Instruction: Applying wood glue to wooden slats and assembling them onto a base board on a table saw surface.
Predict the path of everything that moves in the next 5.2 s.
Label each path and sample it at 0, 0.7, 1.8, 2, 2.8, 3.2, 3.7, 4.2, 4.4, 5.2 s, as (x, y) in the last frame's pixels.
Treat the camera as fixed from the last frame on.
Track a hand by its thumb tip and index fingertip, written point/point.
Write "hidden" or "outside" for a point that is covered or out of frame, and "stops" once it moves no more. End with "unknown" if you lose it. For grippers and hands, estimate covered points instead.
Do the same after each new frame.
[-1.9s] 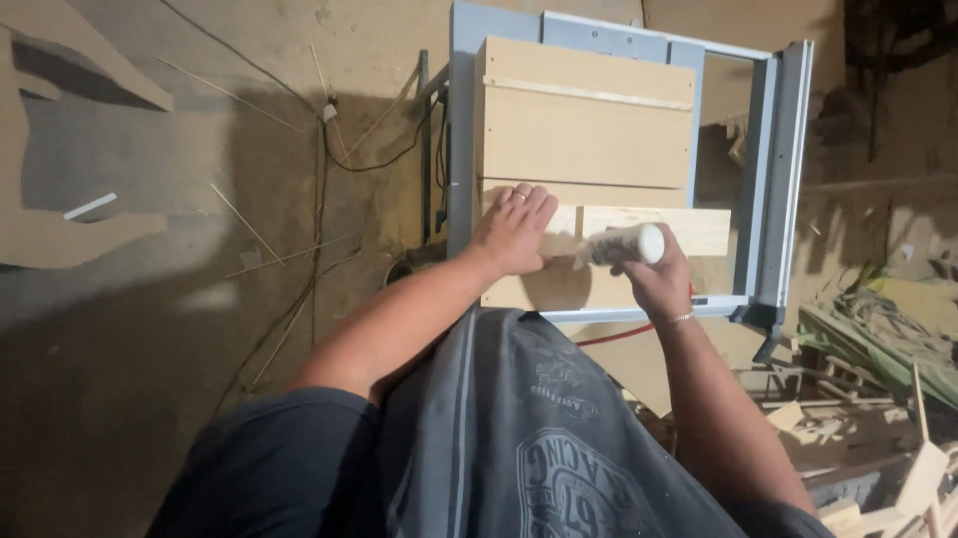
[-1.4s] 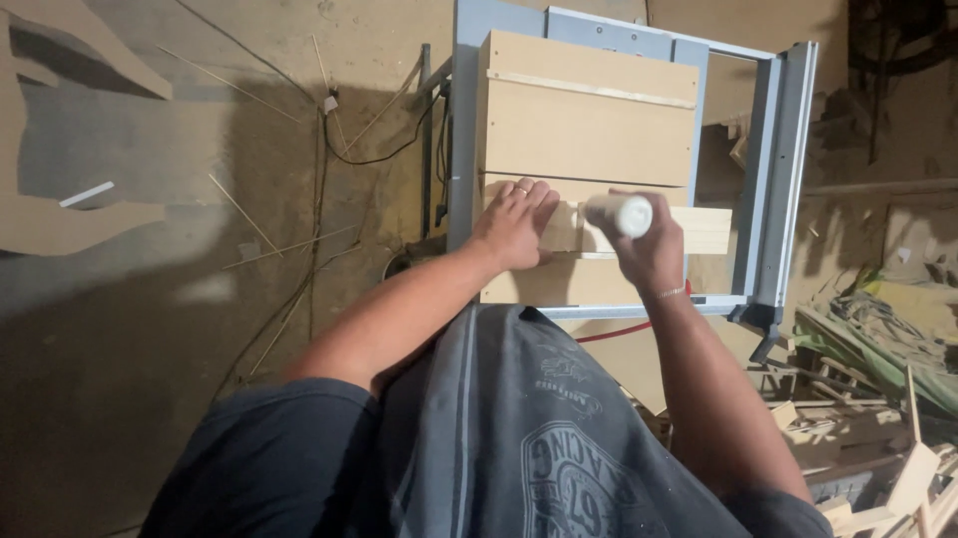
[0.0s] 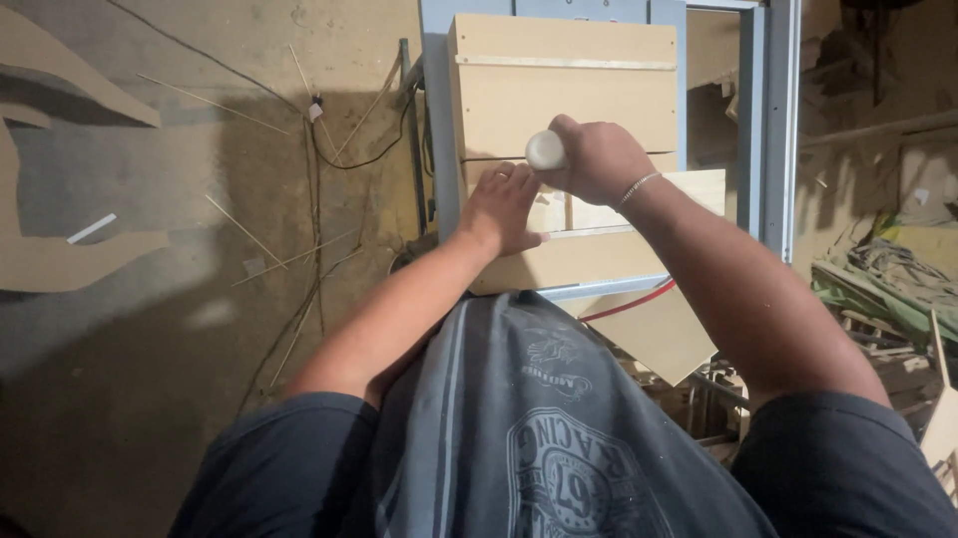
white glue bottle: (545, 154) (549, 174) (628, 143) (661, 155) (720, 84) (714, 91) (705, 102) stops
right hand: (544, 180)/(555, 143) (546, 196)/(560, 162) (615, 145)/(632, 129) (669, 128)/(653, 134) (673, 100)/(684, 101) (683, 97)/(688, 96) (609, 218)/(617, 204) (536, 263)/(558, 230) (529, 258)/(562, 223) (573, 219)/(573, 191)

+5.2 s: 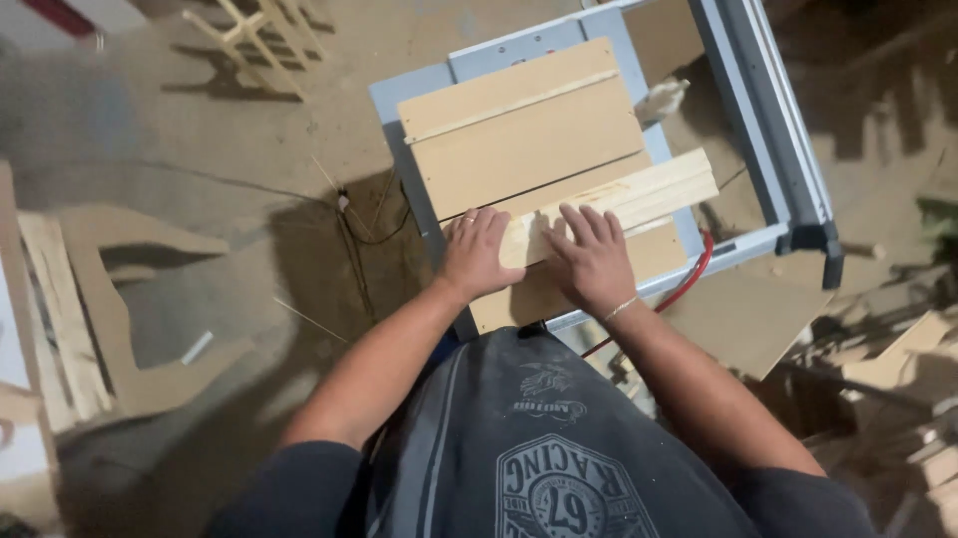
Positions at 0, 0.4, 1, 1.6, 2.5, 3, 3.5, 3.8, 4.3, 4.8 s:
left hand: (524, 273)/(506, 224) (515, 274)/(503, 232) (511, 274)/(502, 234) (504, 278)/(502, 228) (511, 275)/(502, 224) (515, 277)/(501, 224) (519, 278)/(502, 223) (515, 275)/(503, 224) (511, 275)/(499, 232) (513, 264)/(499, 235)
right hand: (553, 256)/(545, 231) (576, 242)/(549, 231) (556, 256)/(531, 228) (545, 249)/(529, 232) (541, 247)/(518, 233) (546, 259)/(524, 247) (549, 271)/(529, 262) (560, 249)/(544, 231) (561, 238)/(536, 225) (556, 240)/(551, 231)

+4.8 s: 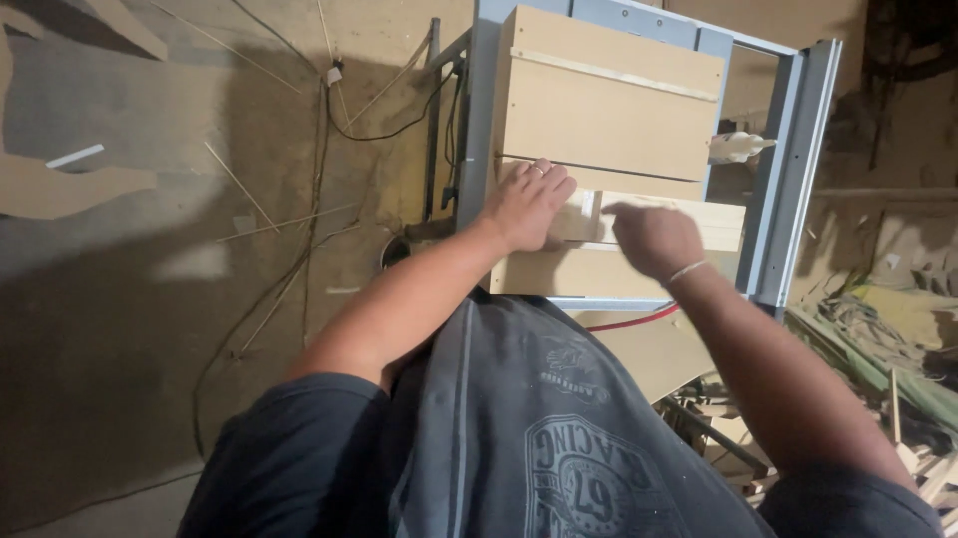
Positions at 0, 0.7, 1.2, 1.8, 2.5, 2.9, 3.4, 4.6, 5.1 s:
left hand: (556, 231)/(559, 196) (560, 246)/(558, 198) (551, 238)/(556, 196) (558, 245)/(557, 193) (549, 234)/(555, 194) (551, 235)/(559, 190) (541, 233)/(566, 183) (559, 233)/(573, 179) (550, 237)/(565, 183)
right hand: (614, 227)/(606, 216) (627, 209)/(599, 200) (625, 243)/(610, 241) (618, 203)/(606, 205) (610, 257)/(609, 257) (600, 267)/(602, 270) (589, 221)/(573, 191) (594, 252)/(577, 229) (587, 226)/(576, 195)

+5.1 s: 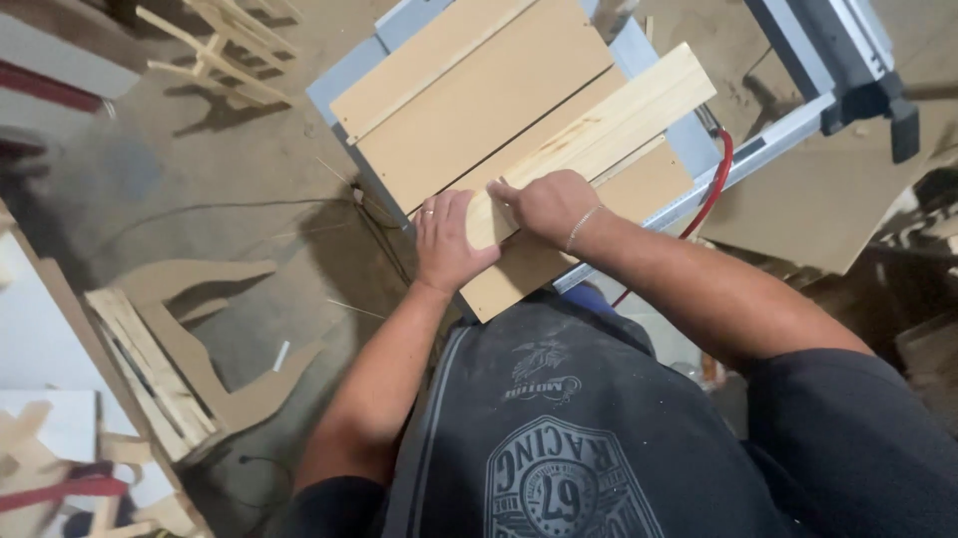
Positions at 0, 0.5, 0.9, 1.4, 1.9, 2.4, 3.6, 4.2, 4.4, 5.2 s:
right hand: (522, 213)/(498, 192) (539, 236)/(515, 211) (546, 242)/(517, 218) (534, 196)/(507, 181) (516, 156)/(521, 163) (521, 153)/(521, 164) (515, 183)/(513, 187) (558, 221)/(533, 209) (571, 243)/(578, 238) (543, 222)/(536, 209)

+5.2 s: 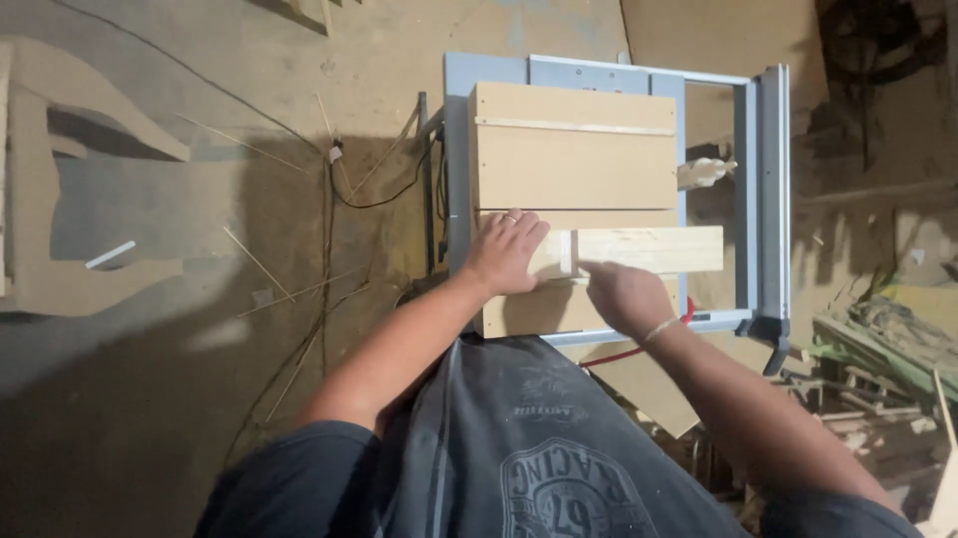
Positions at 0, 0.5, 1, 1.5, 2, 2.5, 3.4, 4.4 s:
white glue bottle: (702, 173) (702, 173) (702, 173) (702, 173) (702, 173) (739, 143) (723, 277) (627, 233)
left hand: (533, 275)/(539, 239) (538, 280)/(542, 232) (547, 281)/(549, 229) (537, 278)/(544, 229) (545, 280)/(549, 226) (546, 284)/(550, 230) (538, 247)/(538, 231) (544, 291)/(537, 239)
right hand: (592, 284)/(586, 271) (579, 281)/(562, 253) (585, 294)/(569, 272) (558, 276)/(558, 236) (697, 197)/(767, 181) (721, 146)/(767, 127) (775, 257)/(770, 235) (613, 230)/(666, 195)

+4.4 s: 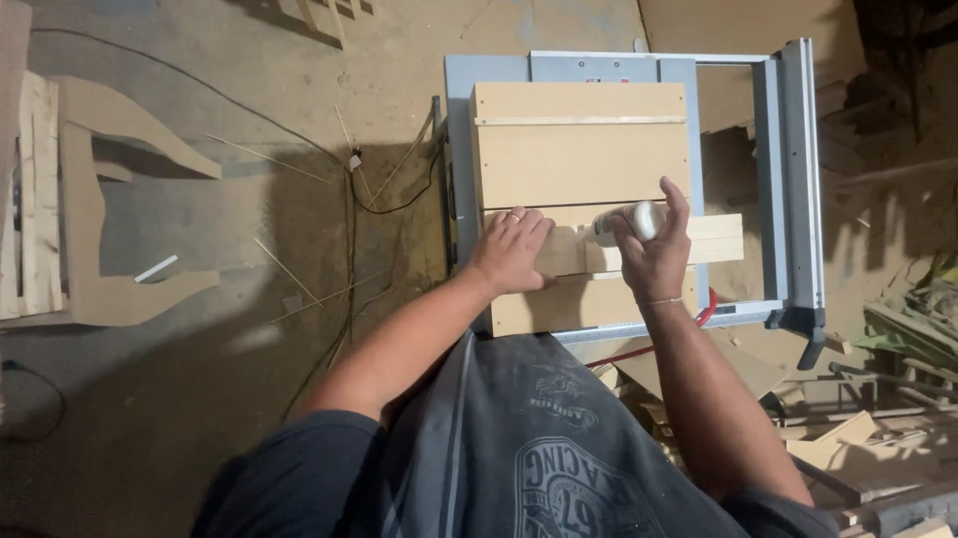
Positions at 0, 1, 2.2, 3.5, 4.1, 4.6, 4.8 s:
white glue bottle: (630, 224) (627, 247) hidden (720, 163) stops
right hand: (617, 222)/(668, 183) (615, 247)/(659, 207) (708, 199)/(707, 166) (620, 252)/(611, 215) (575, 309)/(578, 268) (567, 282)/(574, 240) (561, 277)/(571, 235)

